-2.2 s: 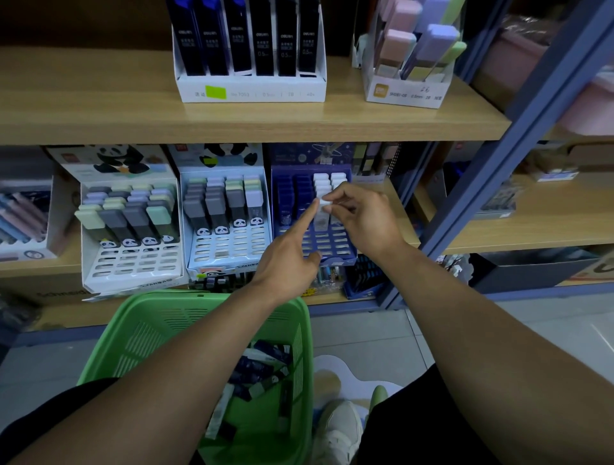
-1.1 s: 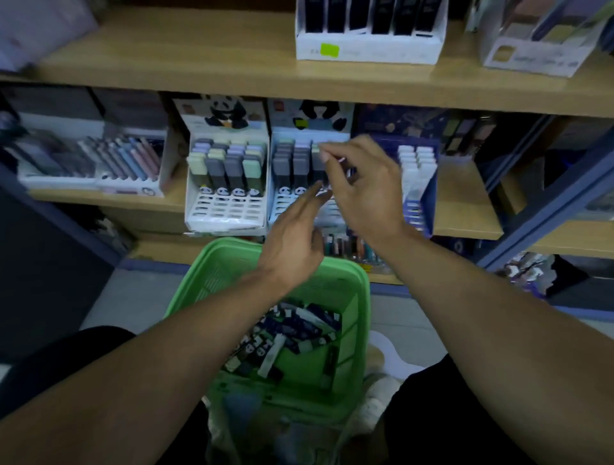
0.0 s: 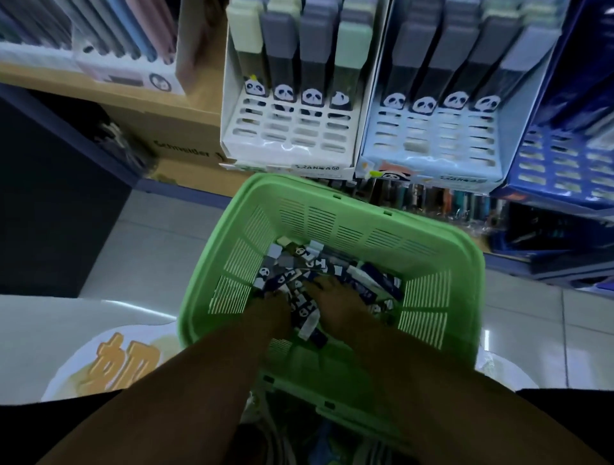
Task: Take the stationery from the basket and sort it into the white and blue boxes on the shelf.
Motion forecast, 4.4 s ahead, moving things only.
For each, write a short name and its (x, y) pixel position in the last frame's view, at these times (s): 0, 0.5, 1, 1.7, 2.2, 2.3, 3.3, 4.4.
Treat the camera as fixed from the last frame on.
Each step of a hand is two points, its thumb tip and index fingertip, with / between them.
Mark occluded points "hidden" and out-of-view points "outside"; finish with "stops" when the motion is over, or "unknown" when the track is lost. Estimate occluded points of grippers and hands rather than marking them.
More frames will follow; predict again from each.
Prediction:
panda lead case with pale yellow cap: hidden hidden hidden (343, 271) hidden hidden hidden (512, 43)
black panda lead case with gray cap: hidden hidden hidden hidden hidden (375, 256) (368, 221) (327, 192)
dark blue lead refill case: hidden hidden hidden hidden hidden hidden (331, 108) (346, 167)

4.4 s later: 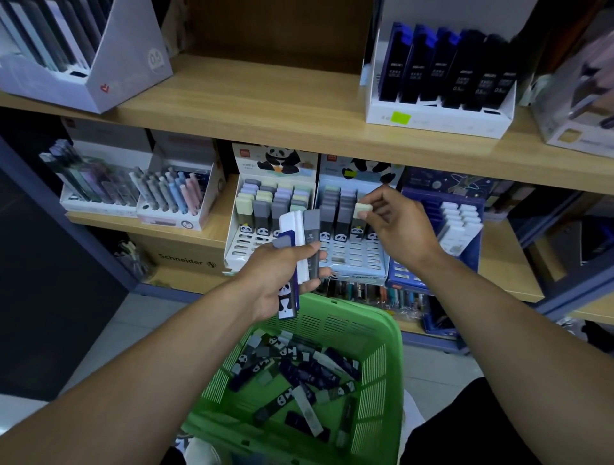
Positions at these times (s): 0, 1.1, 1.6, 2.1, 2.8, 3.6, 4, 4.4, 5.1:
gray panda lead case: (313, 240) (325, 247) (327, 248) (341, 252) (370, 233) (381, 227) (379, 227) (383, 228) (392, 230)
white lead refill case: (301, 244) (311, 246) (312, 247) (326, 248) (327, 257) (332, 255) (339, 255) (345, 249) (446, 233)
white lead refill case: (288, 225) (299, 226) (300, 227) (315, 232) (314, 239) (317, 241) (318, 240) (327, 244) (357, 269)
black panda lead case with gray cap: (285, 286) (293, 288) (292, 288) (300, 294) (306, 294) (306, 292) (306, 294) (310, 291) (337, 306)
dark blue lead refill case: (294, 273) (301, 276) (301, 278) (312, 276) (318, 283) (318, 284) (318, 283) (320, 279) (348, 297)
left hand: (319, 243)/(322, 248) (334, 247)/(332, 249) (334, 249)/(333, 251) (347, 244)/(348, 252) (343, 254)/(343, 257) (340, 259)/(341, 259) (342, 259)/(345, 259) (346, 240)/(356, 249) (373, 266)/(372, 266)
right hand: (362, 213)/(361, 207) (366, 216)/(365, 208) (367, 199)/(367, 198) (342, 235)/(337, 218) (384, 209)/(391, 205) (386, 214)/(388, 213) (383, 215)/(384, 212) (356, 228)/(344, 218) (456, 214)/(456, 205)

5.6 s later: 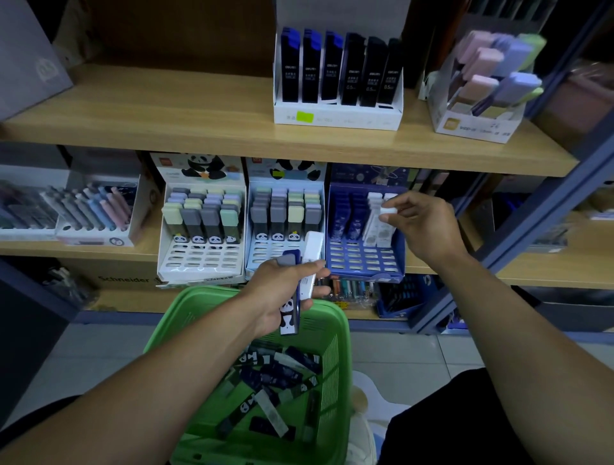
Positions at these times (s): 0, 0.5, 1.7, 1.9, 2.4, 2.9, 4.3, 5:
white lead refill case: (310, 264) (315, 263) (314, 260) (315, 259) (318, 259) (325, 251) (377, 232) (376, 235)
black panda lead case with gray cap: (289, 299) (289, 299) (291, 299) (292, 299) (289, 300) (291, 300) (313, 292) (309, 276)
left hand: (323, 261)/(323, 261) (321, 259)/(323, 260) (323, 256)/(321, 258) (330, 264)/(317, 260) (329, 266)/(315, 260) (327, 249)/(334, 256) (317, 278)/(324, 272) (309, 259)/(315, 258)
right hand: (383, 215)/(383, 208) (390, 219)/(393, 213) (406, 223)/(410, 219) (401, 216)/(399, 211) (405, 218)/(399, 211) (352, 228)/(345, 227) (385, 223)/(382, 217) (384, 220)/(381, 216)

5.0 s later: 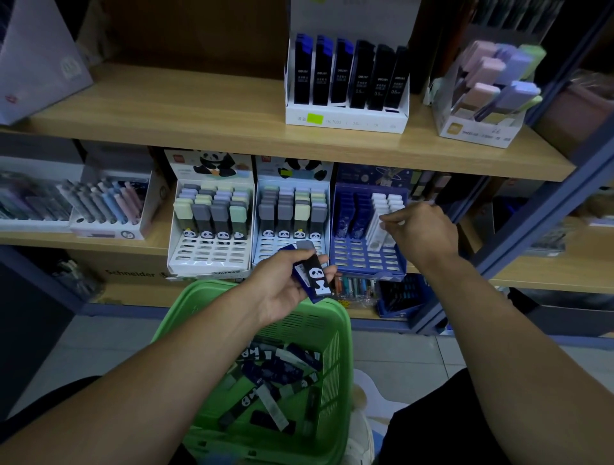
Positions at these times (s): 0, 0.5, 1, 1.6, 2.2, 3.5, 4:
black panda lead case with gray cap: (315, 271) (303, 279) (269, 230) (177, 223) (180, 224) hidden hidden
dark blue lead refill case: (303, 277) (285, 283) (214, 274) (153, 259) (163, 259) (181, 243) (192, 230)
left hand: (315, 255)/(320, 254) (301, 262)/(309, 263) (209, 256)/(217, 252) (158, 241)/(148, 244) (162, 238)/(158, 241) (188, 228)/(176, 226) (194, 216)/(190, 204)
right hand: (387, 219)/(385, 216) (293, 252)/(291, 251) (273, 214)/(277, 203) (178, 216)/(180, 212) (184, 213)/(184, 213) (187, 217)/(178, 210) (197, 203)/(198, 196)

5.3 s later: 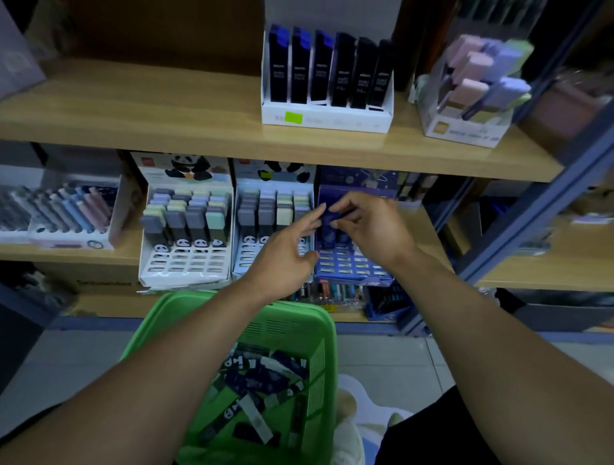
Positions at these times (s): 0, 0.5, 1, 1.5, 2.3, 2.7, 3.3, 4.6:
left hand: (316, 250)/(322, 203) (321, 251)/(328, 206) (320, 245)/(325, 200) (326, 242)/(327, 208) (202, 416)/(199, 389) (198, 424)/(186, 424) (207, 416)/(196, 408) (184, 295)/(155, 293)
right hand: (337, 221)/(333, 213) (341, 225)/(339, 218) (342, 216)/(340, 212) (345, 213)/(338, 210) (249, 381)/(234, 368) (206, 384)/(183, 359) (198, 393)/(194, 378) (172, 297)/(171, 310)

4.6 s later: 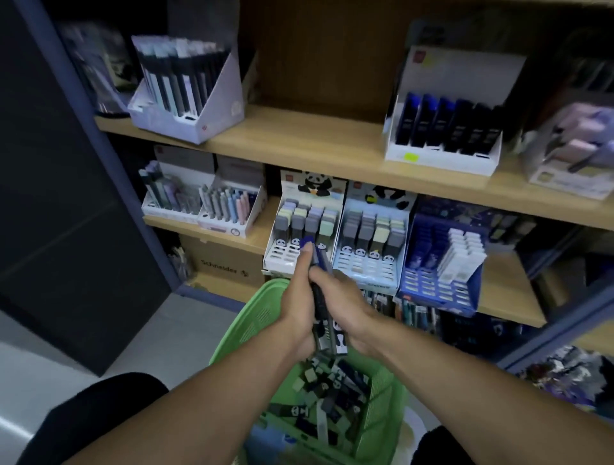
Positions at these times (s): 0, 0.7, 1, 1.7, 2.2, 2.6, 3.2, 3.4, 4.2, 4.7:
bunch of assorted lead cases: (321, 297) (317, 278) (307, 278) (295, 268) (282, 261) (272, 255) (257, 247) (255, 247) (262, 255) (263, 256)
panda lead case with lavender cap: hidden hidden hidden (338, 245) (351, 238) (321, 247) (319, 235) (309, 228) (294, 230) (294, 230)
left hand: (301, 276)/(283, 269) (321, 250)/(341, 257) (321, 232)/(328, 260) (311, 262)/(308, 267) (299, 250)/(294, 254) (288, 243)/(282, 246) (268, 233)/(261, 239) (267, 234)/(260, 240) (276, 247)/(271, 249) (278, 249)/(271, 252)
right hand: (306, 270)/(299, 280) (327, 220)/(306, 246) (318, 239)/(302, 256) (329, 240)/(312, 245) (358, 209)/(341, 228) (312, 238)/(310, 235) (322, 228)/(322, 221) (313, 222)/(311, 206) (300, 222)/(298, 220) (300, 221)/(299, 220)

